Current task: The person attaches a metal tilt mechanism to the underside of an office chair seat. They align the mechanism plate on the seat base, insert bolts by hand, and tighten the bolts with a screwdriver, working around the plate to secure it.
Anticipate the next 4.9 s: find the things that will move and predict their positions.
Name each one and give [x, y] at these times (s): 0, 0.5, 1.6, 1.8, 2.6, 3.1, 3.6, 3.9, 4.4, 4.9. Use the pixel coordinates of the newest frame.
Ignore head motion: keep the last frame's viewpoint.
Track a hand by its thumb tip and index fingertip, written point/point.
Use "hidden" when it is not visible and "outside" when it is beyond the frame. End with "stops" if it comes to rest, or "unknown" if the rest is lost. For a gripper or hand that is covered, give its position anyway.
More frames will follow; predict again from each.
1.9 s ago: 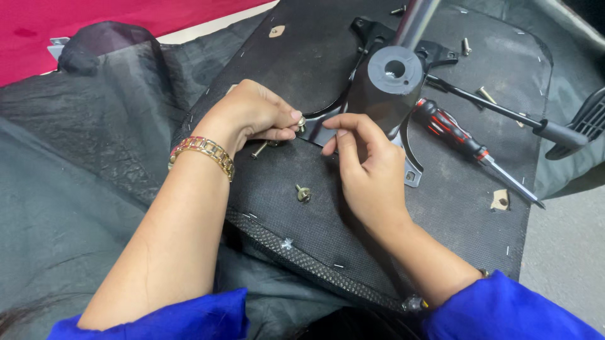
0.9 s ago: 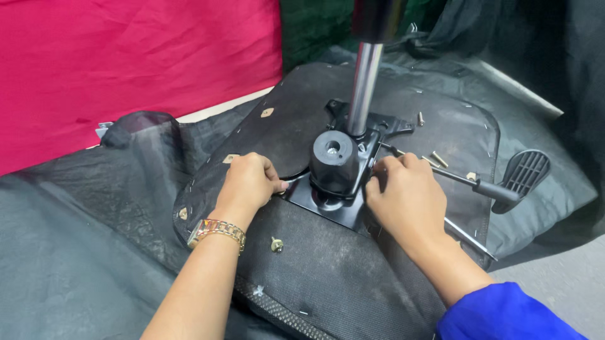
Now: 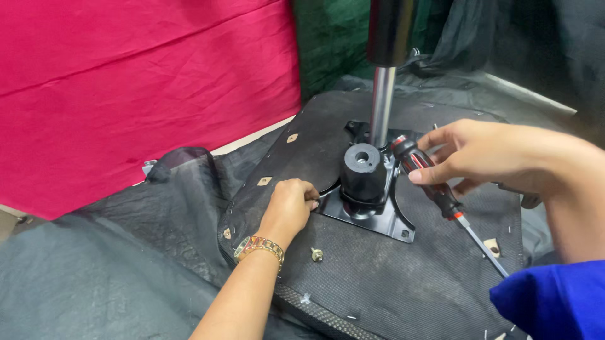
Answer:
red and black screwdriver: [447, 203] [323, 188] [320, 134] [317, 142] [312, 144] [312, 141] [310, 145] [300, 151] stops
left hand: [314, 203]/[316, 195] [316, 202]/[315, 195] [316, 202]/[310, 195] [316, 203]/[310, 195] [316, 205]/[312, 195] [317, 204]/[313, 194] [319, 204]/[309, 199] [321, 206]/[314, 200] [325, 207]/[319, 202] [326, 206]/[320, 201]
right hand: [417, 181]/[418, 167] [316, 159]/[321, 120] [310, 120]/[328, 82] [306, 130]/[320, 95] [291, 144]/[311, 95] [291, 145]/[309, 91] [295, 131]/[312, 88] [273, 148]/[288, 102] [300, 130]/[298, 97] [285, 136]/[296, 99]

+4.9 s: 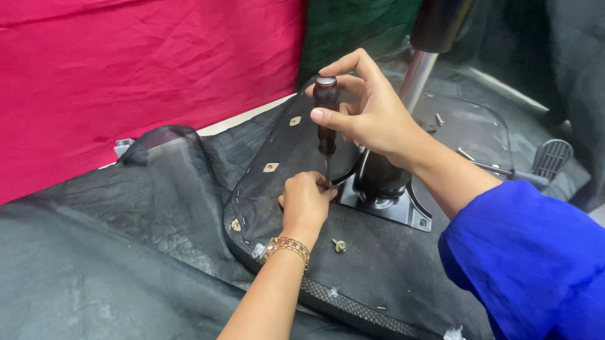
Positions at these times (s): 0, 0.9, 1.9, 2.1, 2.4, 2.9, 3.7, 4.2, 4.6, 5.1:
red and black screwdriver: [326, 134] [332, 132] [341, 132] [344, 133] [349, 136] [340, 137] [331, 132] [333, 140] [341, 139] [341, 143]
brass bolt with washer: [328, 188] [326, 188] [330, 190] [331, 186] [331, 188] [331, 190] [331, 193] [331, 194] [344, 192] [342, 193]
left hand: [335, 191]/[328, 186] [335, 189]/[330, 180] [333, 192]/[326, 184] [339, 191]/[328, 189] [339, 188]/[329, 174] [335, 192]/[333, 178] [353, 126]/[333, 85] [345, 113]/[319, 104] [348, 114]/[322, 102] [348, 118]/[326, 106]
right hand: [313, 115]/[325, 74] [325, 105]/[312, 80] [331, 111]/[336, 74] [331, 113]/[340, 76] [332, 106]/[326, 80] [333, 104]/[335, 78] [328, 101]/[334, 83] [339, 92]/[342, 80] [350, 88]/[333, 79] [345, 96]/[333, 81]

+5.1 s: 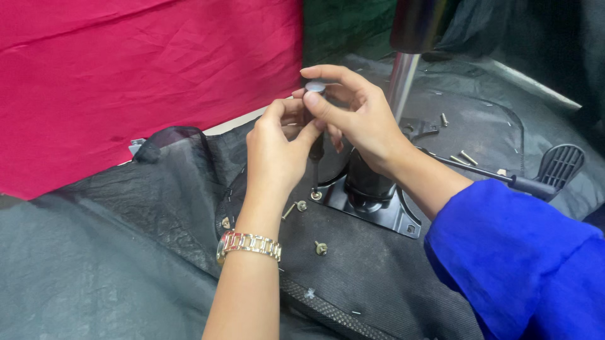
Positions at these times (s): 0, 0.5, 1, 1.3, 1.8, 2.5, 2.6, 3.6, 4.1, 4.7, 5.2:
brass bolt with washer: [316, 195] [304, 198] [309, 197] [321, 192] [333, 190] [316, 194] [314, 197] [328, 195] [328, 194] [316, 196] [311, 197]
left hand: [323, 117]/[303, 105] [328, 118]/[310, 108] [330, 116]/[297, 98] [329, 108]/[297, 96] [327, 111]/[294, 91] [336, 123]/[310, 93] [336, 123]/[310, 93] [342, 125]/[309, 88] [336, 126]/[288, 84] [334, 127]/[313, 94] [333, 122]/[308, 92]
right hand: [315, 94]/[307, 79] [312, 90]/[315, 82] [315, 86]/[316, 83] [317, 82]/[303, 84] [320, 79]/[306, 81] [315, 86]/[324, 84] [325, 84]/[321, 86] [317, 89]/[319, 92] [319, 95]/[319, 91] [326, 92]/[315, 83] [321, 88]/[321, 89]

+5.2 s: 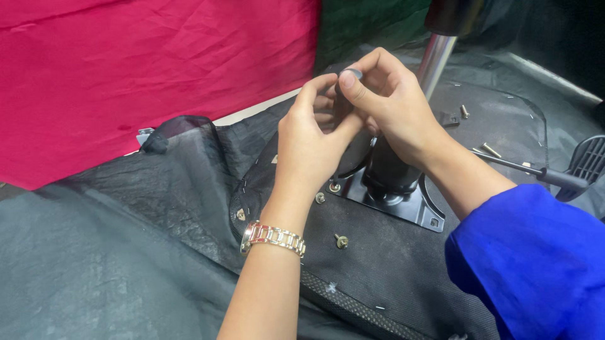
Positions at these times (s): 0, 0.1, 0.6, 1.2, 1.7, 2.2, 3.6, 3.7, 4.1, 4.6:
red and black screwdriver: [344, 127] [342, 133] [347, 135] [340, 124] [344, 124] [347, 134] [355, 134] [355, 134] [355, 130] [340, 122]
brass bolt with washer: [335, 187] [340, 187] [348, 187] [352, 183] [357, 183] [349, 189] [360, 185] [361, 184] [361, 186] [339, 185]
left hand: [360, 111]/[333, 79] [352, 105]/[330, 79] [349, 111]/[332, 81] [351, 114]/[321, 85] [345, 102]/[319, 82] [364, 112]/[334, 81] [365, 108]/[337, 84] [366, 105]/[336, 85] [357, 105]/[331, 85] [361, 113]/[324, 76]
right hand: [350, 75]/[347, 76] [353, 71]/[334, 72] [334, 90]/[342, 72] [331, 85]/[333, 79] [346, 77]/[329, 69] [359, 72]/[338, 77] [354, 79]/[343, 76] [356, 75]/[342, 78] [341, 77]/[344, 74] [332, 77]/[339, 63]

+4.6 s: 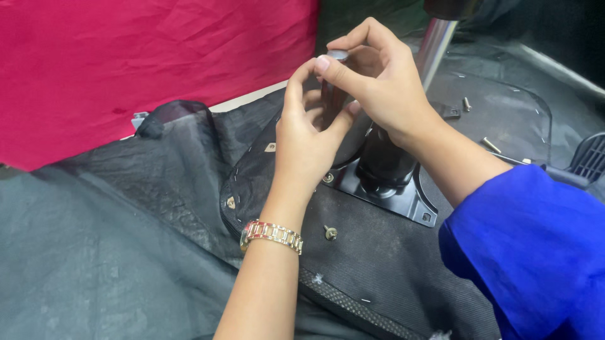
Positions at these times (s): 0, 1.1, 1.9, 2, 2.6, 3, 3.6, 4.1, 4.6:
red and black screwdriver: [332, 113] [343, 119] [336, 120] [335, 120] [345, 119] [343, 120] [343, 119] [341, 122] [332, 122]
brass bolt with washer: [328, 178] [348, 180] [338, 178] [335, 179] [336, 180] [344, 179] stops
left hand: [355, 105]/[319, 64] [358, 97]/[334, 70] [348, 103]/[342, 96] [348, 104]/[342, 97] [358, 111]/[356, 108] [353, 106]/[352, 102] [356, 111]/[352, 115] [357, 122]/[357, 112] [353, 111]/[351, 109]
right hand: [325, 65]/[333, 51] [349, 69]/[333, 54] [338, 70]/[333, 53] [342, 68]/[335, 51] [342, 72]/[348, 65] [351, 61]/[330, 56] [349, 63]/[327, 51] [343, 75]/[324, 55] [326, 85]/[321, 60]

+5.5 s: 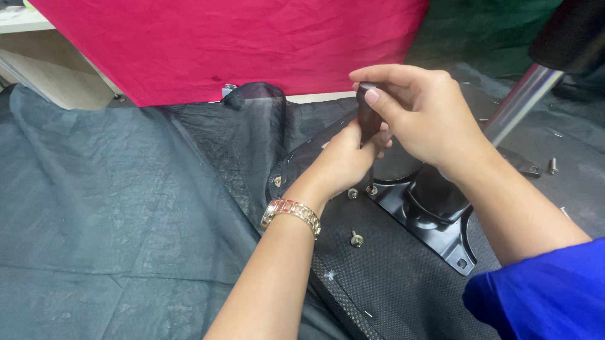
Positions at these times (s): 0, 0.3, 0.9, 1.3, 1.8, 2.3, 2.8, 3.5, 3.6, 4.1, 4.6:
red and black screwdriver: [370, 135] [375, 133] [382, 129] [380, 126] [376, 130] [372, 127] [373, 132] [377, 137] stops
brass bolt with washer: [372, 190] [365, 188] [359, 186] [362, 183] [361, 179] [362, 180] [366, 186] [360, 186] [360, 186] [359, 186] [363, 187]
left hand: [389, 135]/[386, 131] [399, 131]/[391, 117] [408, 120]/[399, 105] [404, 118]/[401, 107] [397, 126]/[399, 116] [396, 123]/[395, 109] [397, 129]/[394, 120] [400, 146]/[404, 135] [404, 146]/[408, 132] [403, 144]/[401, 142] [395, 149]/[395, 145]
right hand: [366, 93]/[355, 75] [376, 93]/[389, 67] [382, 94]/[397, 76] [383, 88]/[388, 76] [374, 101]/[375, 78] [379, 103]/[369, 69] [369, 100]/[366, 75] [378, 99]/[370, 80] [380, 100]/[373, 82] [393, 99]/[385, 84] [385, 105]/[374, 81]

